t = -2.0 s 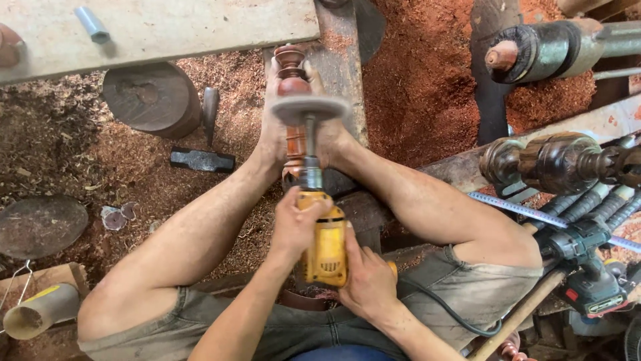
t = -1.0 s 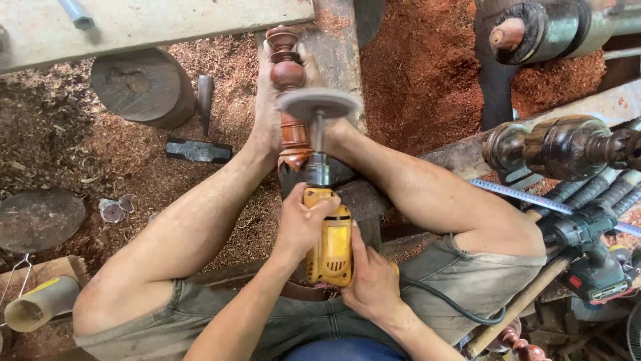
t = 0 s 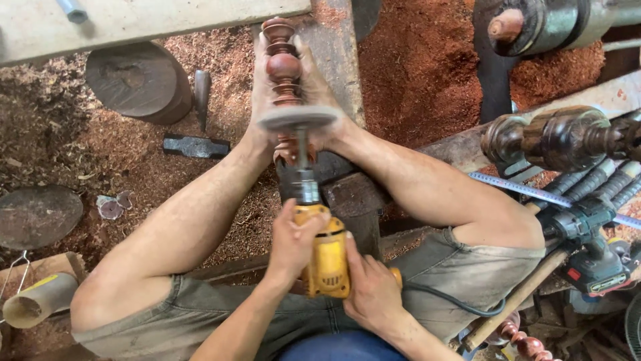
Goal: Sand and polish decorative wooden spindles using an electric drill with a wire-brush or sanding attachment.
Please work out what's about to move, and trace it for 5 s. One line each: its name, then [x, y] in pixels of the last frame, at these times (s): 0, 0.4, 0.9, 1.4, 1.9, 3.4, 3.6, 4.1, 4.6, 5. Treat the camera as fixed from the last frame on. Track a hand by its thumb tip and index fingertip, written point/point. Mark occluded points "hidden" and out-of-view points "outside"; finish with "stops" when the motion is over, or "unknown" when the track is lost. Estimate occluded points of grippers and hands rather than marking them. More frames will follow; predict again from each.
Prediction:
yellow electric drill with sanding wheel: [322, 243] [328, 247] [307, 252] [348, 253] [350, 247] [349, 255] [348, 255] [319, 269] [342, 267] [355, 262]
left hand: [324, 213]/[317, 206] [332, 221]/[326, 214] [299, 224]/[296, 219] [352, 226]/[345, 222] [354, 219]/[347, 213] [354, 229]/[347, 223] [353, 229]/[345, 224] [316, 248]/[311, 239] [342, 242]/[336, 234] [356, 235]/[351, 229]
right hand: [353, 291]/[352, 234] [358, 299]/[357, 240] [347, 299]/[333, 237] [374, 308]/[377, 245] [373, 302]/[380, 239] [372, 310]/[378, 251] [372, 309]/[379, 248] [362, 318]/[348, 259] [373, 319]/[374, 261] [379, 315]/[384, 252]

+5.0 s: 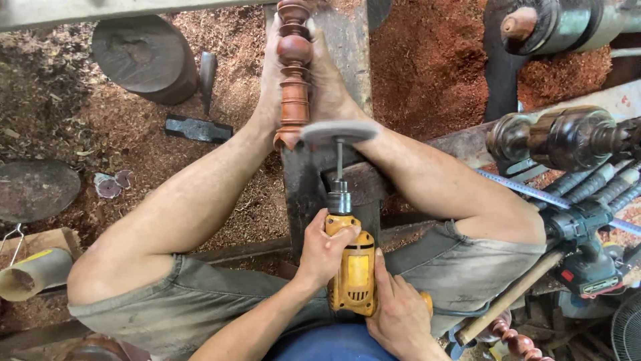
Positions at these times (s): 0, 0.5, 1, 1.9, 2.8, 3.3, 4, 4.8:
yellow electric drill with sanding wheel: [352, 255] [358, 259] [269, 253] [226, 267] [238, 259] [232, 256] [241, 256] [242, 251]
reddish turned wooden spindle: [294, 73] [294, 73] [294, 73] [297, 207] [291, 217] [280, 214] [279, 83] [295, 62]
left hand: [355, 228]/[349, 222] [361, 233]/[355, 227] [263, 240]/[256, 213] [198, 263]/[216, 225] [210, 254]/[238, 199] [207, 252]/[238, 180] [221, 251]/[235, 209] [224, 239]/[238, 203]
right hand: [373, 309]/[381, 247] [377, 321]/[388, 256] [287, 166]/[332, 110] [355, 269]/[355, 271] [382, 292]/[358, 279] [374, 278]/[353, 271] [310, 141]/[308, 104] [297, 139]/[298, 116]

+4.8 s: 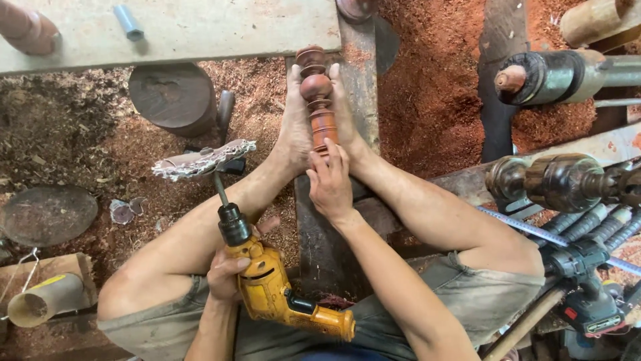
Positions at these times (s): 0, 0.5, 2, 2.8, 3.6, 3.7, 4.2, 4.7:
yellow electric drill with sanding wheel: [260, 275] [254, 276] [316, 189] [304, 202] [307, 177] [296, 176] [290, 162] [299, 166]
left hand: [244, 263]/[258, 228] [239, 266]/[249, 233] [316, 159]/[312, 156] [301, 173]/[303, 172] [310, 149]/[308, 135] [300, 150]/[297, 145] [292, 130]/[294, 131] [307, 138]/[303, 135]
right hand: [311, 171]/[314, 151] [306, 170]/[314, 165] [344, 237]/[334, 188] [335, 250]/[319, 201] [331, 232]/[325, 178] [322, 227]/[314, 178] [312, 210]/[306, 159] [312, 220]/[316, 167]

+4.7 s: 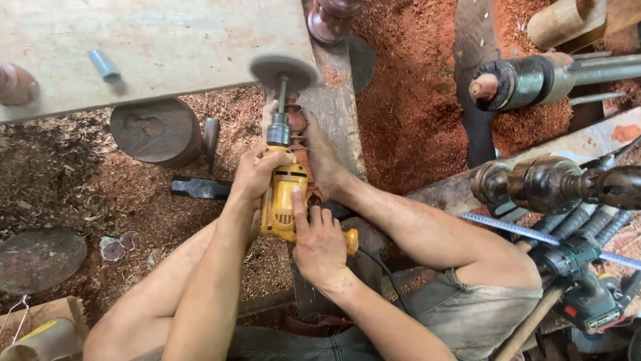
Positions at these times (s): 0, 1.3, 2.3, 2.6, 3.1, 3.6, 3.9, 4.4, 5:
yellow electric drill with sanding wheel: [284, 188] [290, 235] [301, 264] [316, 258] [309, 275] [312, 293] [334, 296] [337, 303] [273, 292]
left hand: [290, 159]/[287, 155] [289, 207]/[288, 204] [296, 234]/[293, 232] [317, 230]/[311, 227] [305, 246]/[300, 243] [308, 266]/[303, 261] [330, 266]/[324, 262] [335, 277]/[329, 271] [263, 271]/[255, 263]
right hand: [304, 240]/[301, 189] [319, 286]/[304, 236] [338, 308]/[313, 263] [343, 316]/[330, 264] [346, 333]/[324, 277] [352, 348]/[328, 295] [369, 347]/[349, 302] [375, 354]/[358, 304] [310, 229]/[340, 200]

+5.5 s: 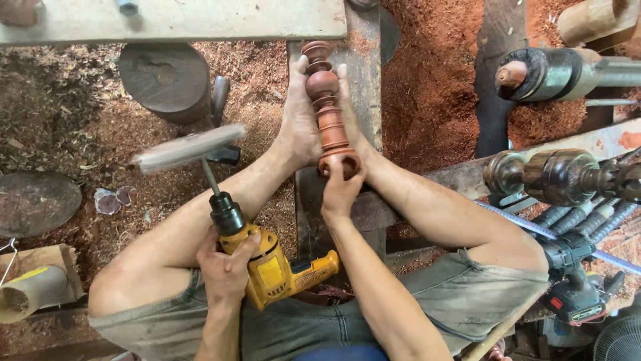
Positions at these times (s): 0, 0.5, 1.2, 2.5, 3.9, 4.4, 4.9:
yellow electric drill with sanding wheel: [258, 261] [259, 257] [270, 243] [309, 163] [321, 167] [295, 166] [313, 167]
left hand: [254, 235]/[241, 223] [256, 232]/[243, 221] [272, 216]/[261, 202] [313, 129]/[306, 126] [333, 141]/[321, 134] [299, 135]/[295, 133] [320, 138]/[315, 135]
right hand: [331, 158]/[352, 152] [343, 160]/[310, 159] [338, 159]/[305, 156] [333, 216]/[340, 161] [328, 222]/[349, 172] [316, 221]/[324, 166] [334, 228]/[342, 170]

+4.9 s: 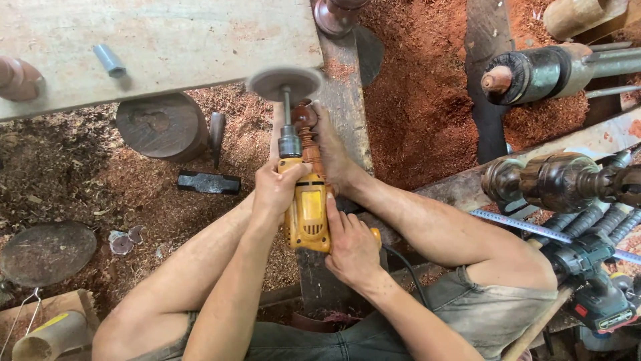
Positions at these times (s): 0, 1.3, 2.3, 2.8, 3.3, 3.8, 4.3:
yellow electric drill with sanding wheel: [304, 196] [317, 202] [310, 216] [301, 213] [306, 226] [294, 208] [299, 212]
left hand: [307, 167]/[303, 164] [321, 173]/[313, 169] [312, 188]/[308, 182] [300, 183]/[293, 163] [310, 198]/[300, 188] [294, 180]/[285, 163] [300, 186]/[296, 177]
right hand: [333, 252]/[333, 195] [342, 257]/[343, 201] [342, 271]/[338, 217] [337, 264]/[330, 211] [335, 283]/[333, 226] [331, 258]/[323, 204] [332, 263]/[327, 210]

